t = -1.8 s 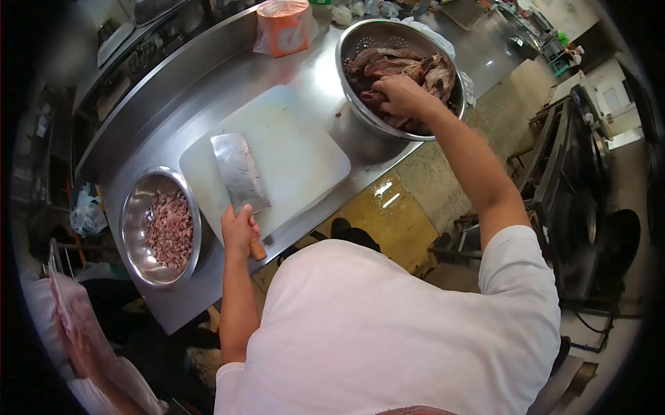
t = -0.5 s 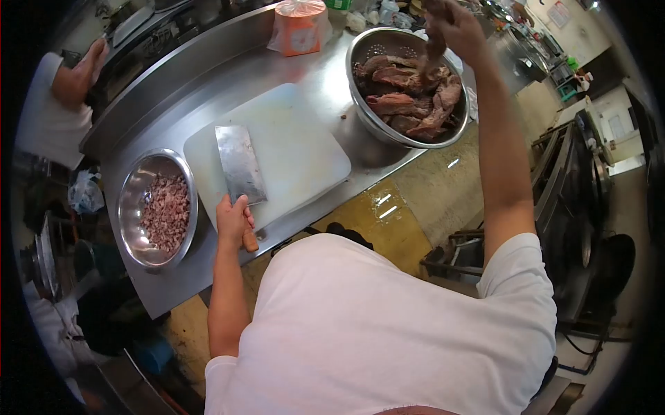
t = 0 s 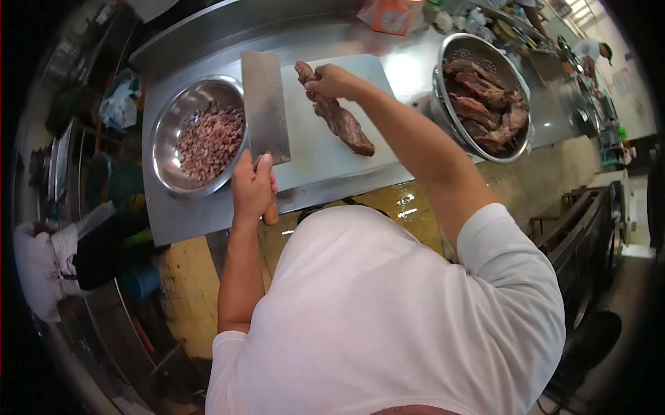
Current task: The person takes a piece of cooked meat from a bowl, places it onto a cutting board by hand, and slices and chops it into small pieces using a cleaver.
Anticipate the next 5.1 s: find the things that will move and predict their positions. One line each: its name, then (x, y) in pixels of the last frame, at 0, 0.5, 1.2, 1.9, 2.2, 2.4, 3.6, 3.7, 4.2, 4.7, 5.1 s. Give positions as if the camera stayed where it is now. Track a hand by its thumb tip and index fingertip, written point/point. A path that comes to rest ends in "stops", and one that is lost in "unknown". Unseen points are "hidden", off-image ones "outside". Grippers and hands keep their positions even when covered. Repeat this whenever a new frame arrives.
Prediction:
steel cleaver with wooden handle: (265, 116) (299, 126) (318, 124) (353, 130) (372, 116) (344, 99) (341, 126) (344, 120) (342, 121) (360, 112) (369, 104)
piece of cooked meat: (336, 112) (317, 111) (348, 119) (339, 118) (343, 117) (358, 120) (347, 134) (348, 133) (350, 131) stops
left hand: (269, 155)/(270, 159) (275, 163)/(268, 163) (297, 156)/(298, 156) (331, 156)/(325, 154) (346, 140)/(336, 137) (326, 130)/(317, 131) (302, 164)/(295, 161) (306, 158)/(302, 153) (306, 159)/(304, 152) (319, 150)/(319, 142) (333, 135)/(330, 129)
right hand: (308, 87)/(316, 84) (336, 133)/(337, 112) (368, 129)/(369, 124) (379, 125)/(377, 124) (375, 134)/(375, 128) (381, 138)/(384, 131) (361, 130)/(359, 120) (361, 129)/(359, 119) (365, 126)/(364, 117) stops

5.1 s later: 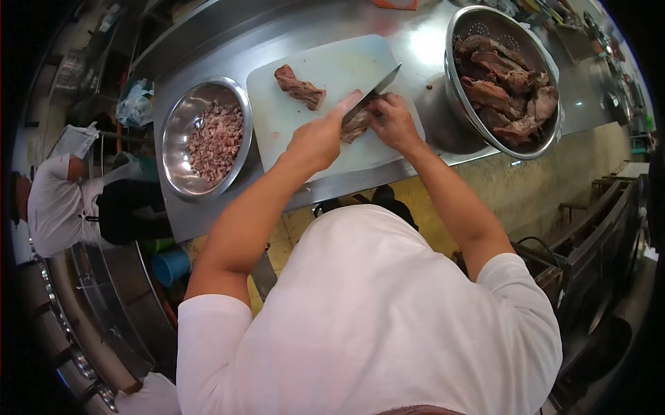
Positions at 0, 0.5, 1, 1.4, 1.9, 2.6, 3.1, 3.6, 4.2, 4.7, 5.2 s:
steel cleaver with wooden handle: (369, 96) (357, 106) (347, 104) (338, 96) (339, 92) (341, 102) (353, 117) (358, 112) (366, 101) (320, 119) (346, 106)
piece of cooked meat: (356, 126) (357, 127) (357, 125) (356, 124) (356, 124) (358, 124) (360, 126) (357, 125) (364, 119) (350, 107) (352, 114)
left hand: (331, 134)/(328, 127) (319, 151)/(321, 140) (311, 152)/(308, 147) (316, 139)/(310, 128) (360, 130)/(361, 122) (309, 146)/(302, 125) (316, 162)/(314, 156) (313, 162)/(315, 149) (335, 140)/(332, 133) (305, 163)/(296, 162) (327, 150)/(319, 147)
right hand: (371, 115)/(371, 106) (374, 117)/(372, 109) (374, 116)/(373, 108) (371, 129)/(362, 113) (367, 139)/(357, 120) (377, 116)/(377, 107) (377, 118)/(376, 108) (375, 116)/(377, 107) (381, 114)/(378, 103) (367, 99)/(361, 91) (365, 100)/(365, 91)

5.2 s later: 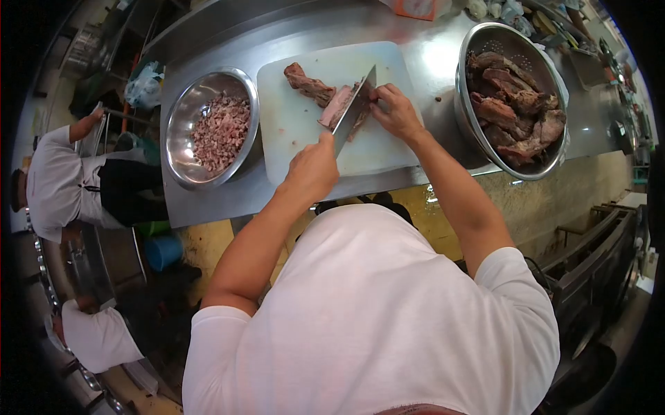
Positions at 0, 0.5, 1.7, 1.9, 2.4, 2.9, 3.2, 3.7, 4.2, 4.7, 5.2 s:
steel cleaver with wooden handle: (353, 110) (366, 90) (342, 107) (349, 106) (361, 86) (366, 83) (330, 89) (271, 130) (266, 136) (343, 126) (378, 104)
piece of cooked meat: (359, 118) (358, 120) (354, 117) (353, 118) (353, 118) (345, 103) (351, 103) (336, 110) (341, 104) (368, 123) (370, 121)
left hand: (330, 152)/(322, 148) (343, 127)/(338, 117) (321, 140)/(314, 138) (326, 150)/(317, 145) (338, 126)/(336, 115) (350, 119)/(342, 115) (319, 124)/(312, 132) (268, 169)/(267, 175) (266, 175)/(264, 177) (317, 166)/(310, 164) (335, 154)/(338, 146)
right hand: (373, 106)/(374, 97) (375, 105)/(376, 97) (367, 101)/(366, 93) (368, 103)/(367, 94) (369, 103)/(367, 95) (368, 102)/(368, 95) (369, 98)/(366, 87) (349, 103)/(338, 92) (346, 74)/(347, 58) (384, 122)/(386, 110) (388, 118)/(388, 110)

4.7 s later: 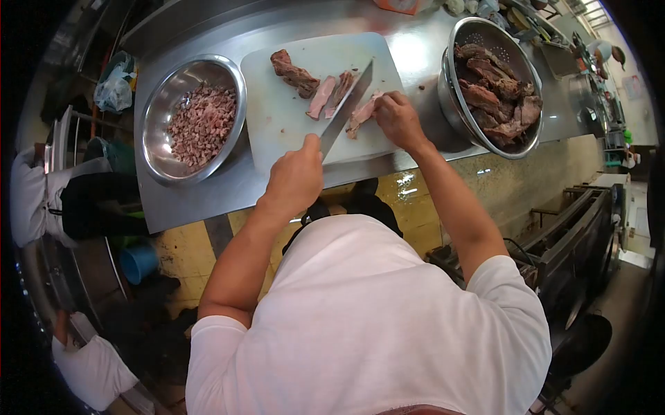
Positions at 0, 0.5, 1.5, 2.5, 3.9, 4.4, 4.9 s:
steel cleaver with wooden handle: (345, 112) (376, 92) (370, 100) (361, 83) (374, 108) (385, 100) (390, 102)
piece of cooked meat: (361, 113) (363, 110) (364, 110) (372, 101) (361, 101) stops
left hand: (319, 154)/(311, 152) (335, 142)/(337, 134) (337, 141)/(337, 131) (337, 115)/(330, 114) (330, 161)/(332, 151) (344, 150)/(343, 141) (347, 152)/(347, 138)
right hand: (378, 111)/(380, 99) (381, 108)/(381, 100) (382, 107)/(382, 100) (383, 108)/(380, 100) (383, 114)/(385, 108) (389, 115)/(388, 109) (392, 116)/(392, 112)

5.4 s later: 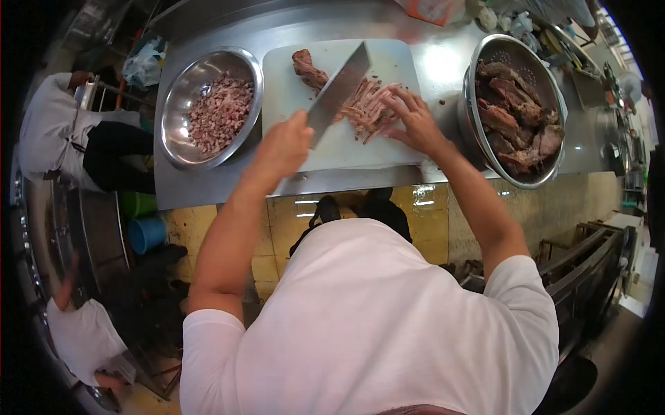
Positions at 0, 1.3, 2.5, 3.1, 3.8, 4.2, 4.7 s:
steel cleaver with wooden handle: (336, 95) (296, 107) (341, 103) (352, 91) (356, 97) (363, 87) (358, 99)
piece of cooked meat: (368, 108) (364, 108) (359, 118) stops
left hand: (314, 131)/(304, 127) (283, 148)/(274, 156) (326, 149)/(320, 146) (324, 149)/(322, 139) (330, 150)/(327, 141) (338, 135)/(335, 125) (331, 148)/(325, 142)
right hand: (385, 136)/(382, 98) (369, 124)/(351, 94) (354, 106)/(357, 99) (353, 111)/(357, 103) (361, 110)/(361, 102) stops

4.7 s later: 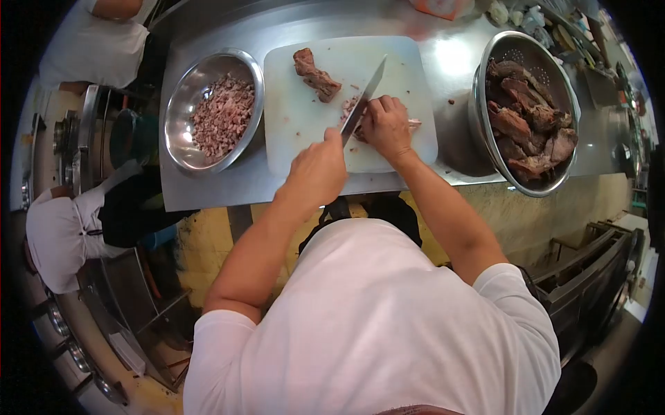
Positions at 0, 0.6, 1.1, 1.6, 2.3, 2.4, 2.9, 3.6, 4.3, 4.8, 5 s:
steel cleaver with wooden handle: (362, 104) (364, 106) (378, 85) (370, 111) (326, 93) (318, 100) (345, 116) (387, 106) (394, 95) (384, 104) (386, 92)
piece of cooked meat: (361, 120) (360, 119) (363, 117) (362, 114) (366, 114) (365, 115) (369, 118) (367, 116) (371, 109) (367, 115) (374, 120)
left hand: (333, 156)/(328, 150) (330, 166)/(328, 157) (347, 138)/(346, 127) (337, 164)/(335, 153) (315, 129)/(309, 129) (305, 133)/(298, 134) (327, 165)/(319, 161) (351, 164)/(349, 151) (356, 149)/(355, 133) (358, 161)/(352, 151) (361, 127)/(352, 121)
right hand: (368, 114)/(370, 107) (374, 112)/(376, 108) (376, 113)/(377, 106) (378, 113)/(381, 107) (375, 125)/(386, 100) (373, 142)/(387, 101) (384, 112)/(384, 104) (386, 115)/(387, 107) stops

